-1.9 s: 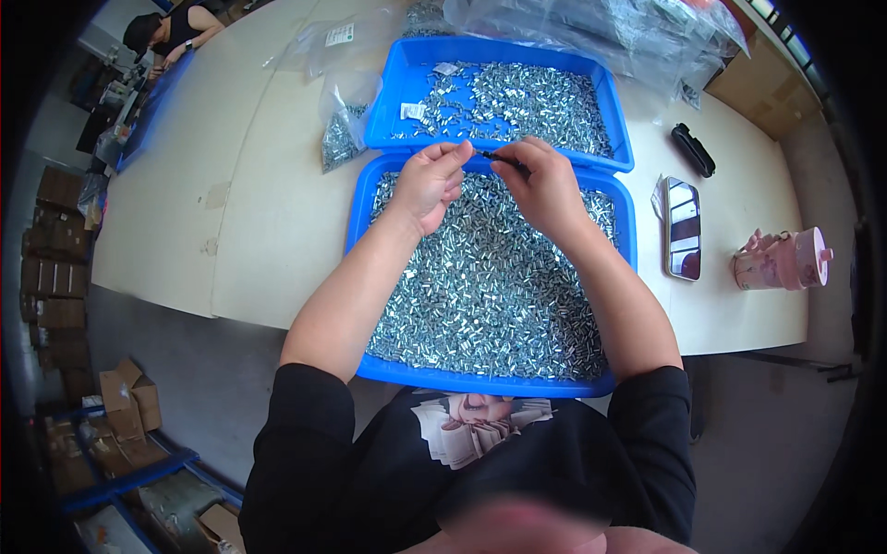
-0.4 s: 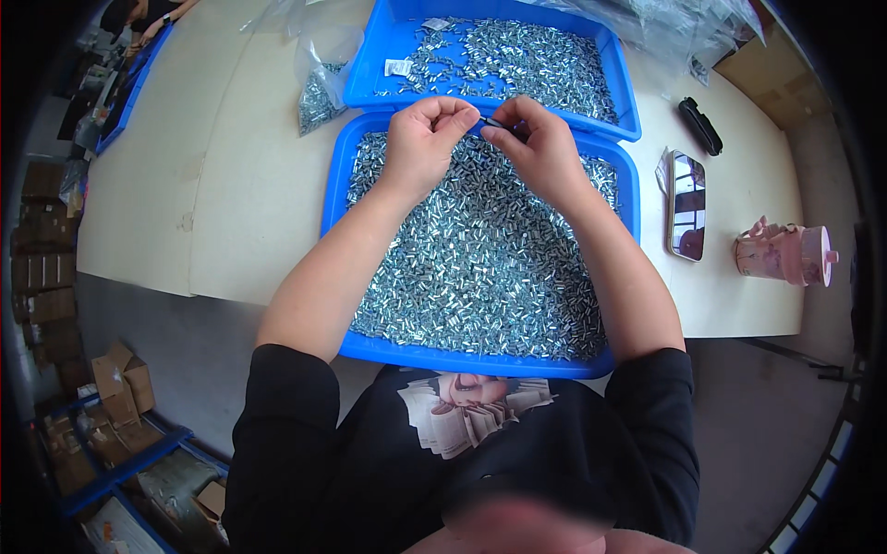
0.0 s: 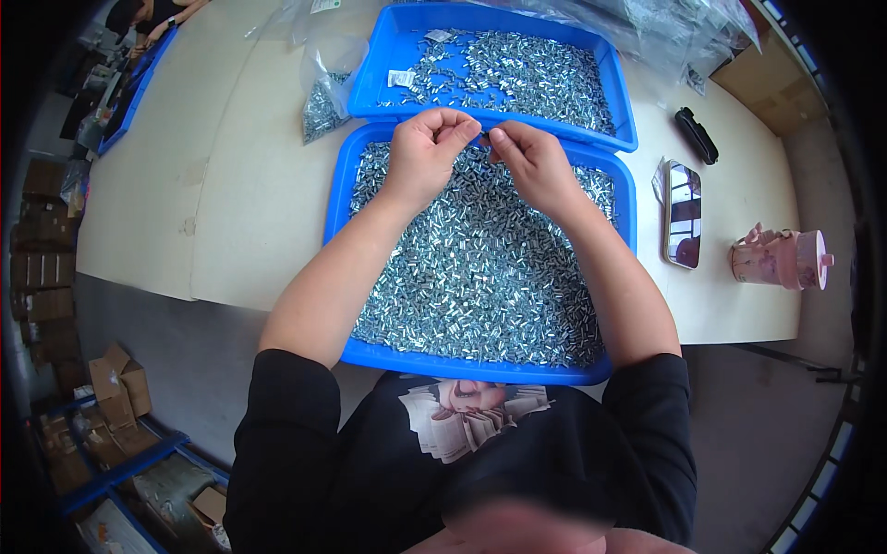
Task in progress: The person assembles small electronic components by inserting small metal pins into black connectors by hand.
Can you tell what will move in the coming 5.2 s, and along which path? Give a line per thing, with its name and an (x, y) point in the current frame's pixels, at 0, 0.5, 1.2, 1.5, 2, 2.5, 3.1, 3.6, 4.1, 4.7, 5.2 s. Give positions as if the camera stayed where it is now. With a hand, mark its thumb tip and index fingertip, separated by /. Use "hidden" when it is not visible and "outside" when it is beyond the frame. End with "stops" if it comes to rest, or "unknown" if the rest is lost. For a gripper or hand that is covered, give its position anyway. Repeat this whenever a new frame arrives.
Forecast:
black rod-shaped connector: (486, 134) (489, 133) (490, 135) (487, 138) (507, 142) (508, 141) (509, 141) (505, 140) (510, 116) (500, 121) (497, 121)
left hand: (474, 127)/(472, 125) (478, 124)/(476, 129) (481, 127)/(477, 130) (479, 126)/(475, 131) (478, 132)/(475, 148) (480, 138)/(478, 142) (478, 142)/(476, 142) (480, 142)/(475, 142) (464, 111)/(469, 140) (464, 113)/(471, 136) (470, 122)/(470, 122)
right hand: (480, 151)/(490, 142) (491, 142)/(495, 139) (483, 148)/(490, 147) (486, 143)/(491, 147) (501, 149)/(501, 137) unknown

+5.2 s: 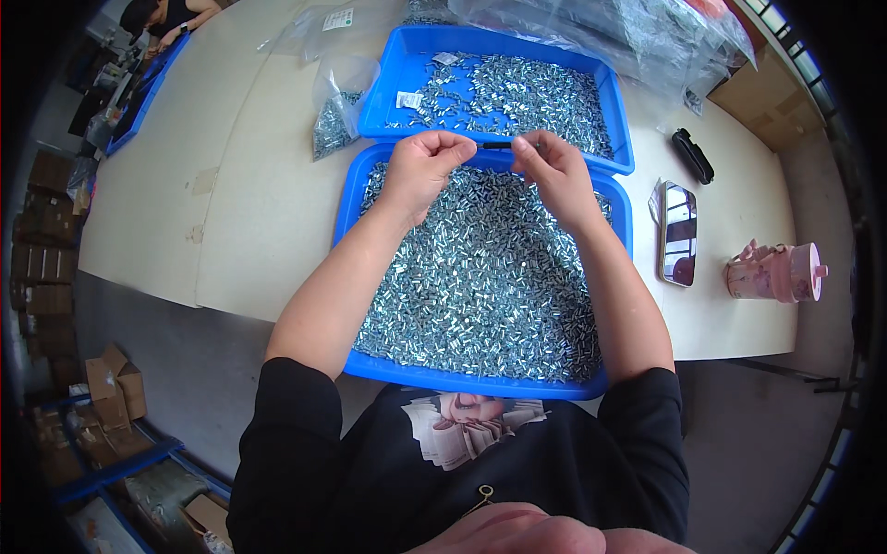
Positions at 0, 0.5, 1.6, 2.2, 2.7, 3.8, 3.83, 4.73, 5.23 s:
black rod-shaped connector: (499, 145) (499, 149) (504, 138) (498, 144) (490, 146) (491, 156) (495, 155) (510, 170) (500, 148)
left hand: (474, 146)/(473, 146) (469, 137)/(467, 156) (455, 143)/(475, 148) (459, 139)/(468, 149) (442, 125)/(453, 139) (468, 136)/(473, 146) (467, 136)/(473, 147) (480, 156)/(472, 165) (467, 137)/(471, 167)
right hand: (514, 139)/(513, 157) (516, 140)/(510, 164) (516, 144)/(513, 138) (511, 150)/(508, 142) (503, 156)/(501, 143) (498, 163)/(495, 167) (500, 163)/(498, 164) (505, 174)/(505, 165) (513, 145)/(513, 139)

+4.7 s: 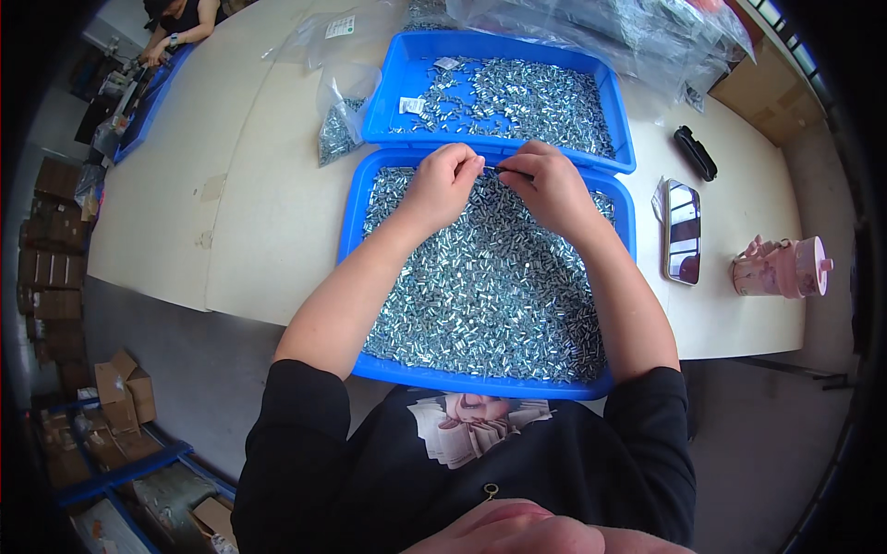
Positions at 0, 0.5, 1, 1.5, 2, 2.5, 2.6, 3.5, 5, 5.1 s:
black rod-shaped connector: (511, 172) (501, 150) (505, 154) (500, 152) (503, 156) (502, 156) (502, 158) (496, 164) (504, 164) (511, 164)
left hand: (481, 159)/(474, 168) (468, 140)/(472, 170) (486, 156)/(485, 159) (483, 158)/(477, 157) (485, 160)/(478, 158) (489, 166)/(480, 162) (487, 166)/(478, 162) (489, 177)/(481, 169) (479, 176)/(474, 168) (479, 172)/(473, 171)
right hand: (506, 176)/(506, 167) (513, 147)/(513, 141) (515, 146)/(517, 156) (507, 152)/(510, 161) (511, 153)/(515, 170) (514, 142)/(519, 166) (507, 162)/(514, 167) (508, 165)/(513, 170) (503, 172)/(504, 162) (506, 172)/(507, 162)

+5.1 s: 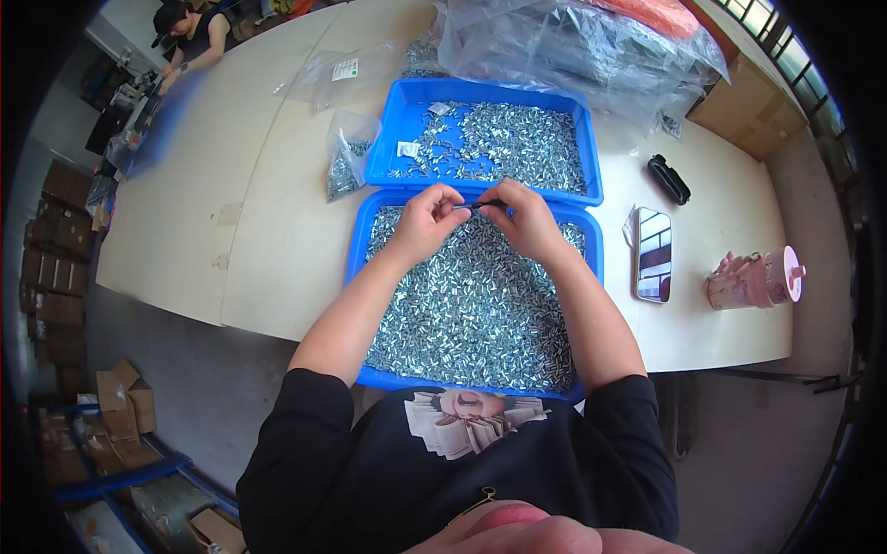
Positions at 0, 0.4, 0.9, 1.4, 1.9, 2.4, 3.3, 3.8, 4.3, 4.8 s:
left hand: (463, 211)/(459, 210) (460, 206)/(456, 213) (444, 199)/(454, 196) (462, 199)/(465, 201) (483, 212)/(477, 204) (468, 223)/(465, 216) (468, 213)/(463, 215) (469, 216)/(463, 216) unknown

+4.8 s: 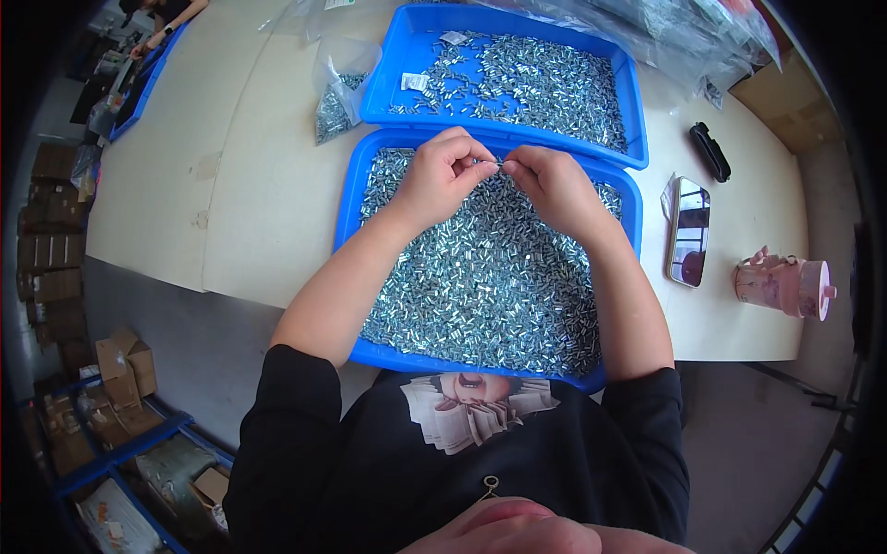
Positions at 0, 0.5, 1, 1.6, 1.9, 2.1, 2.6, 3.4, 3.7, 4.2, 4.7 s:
black rod-shaped connector: (504, 163) (519, 165) (520, 164) (517, 164) (510, 162) (516, 164) (522, 139) (507, 153) stops
left hand: (494, 167)/(486, 164) (494, 167)/(485, 164) (493, 171)/(486, 163) (488, 169)/(486, 164) (491, 169)/(486, 164) (489, 167)/(484, 163) (484, 148)/(485, 155) (488, 169)/(482, 160) stops
right hand: (510, 175)/(514, 167) (512, 175)/(515, 162) (513, 174)/(516, 161) (516, 171)/(520, 161) (513, 173)/(516, 160) (511, 168)/(514, 157) (532, 136)/(532, 129) (517, 138)/(524, 146) (521, 141)/(526, 155) (519, 143)/(525, 164) (521, 137)/(519, 154)

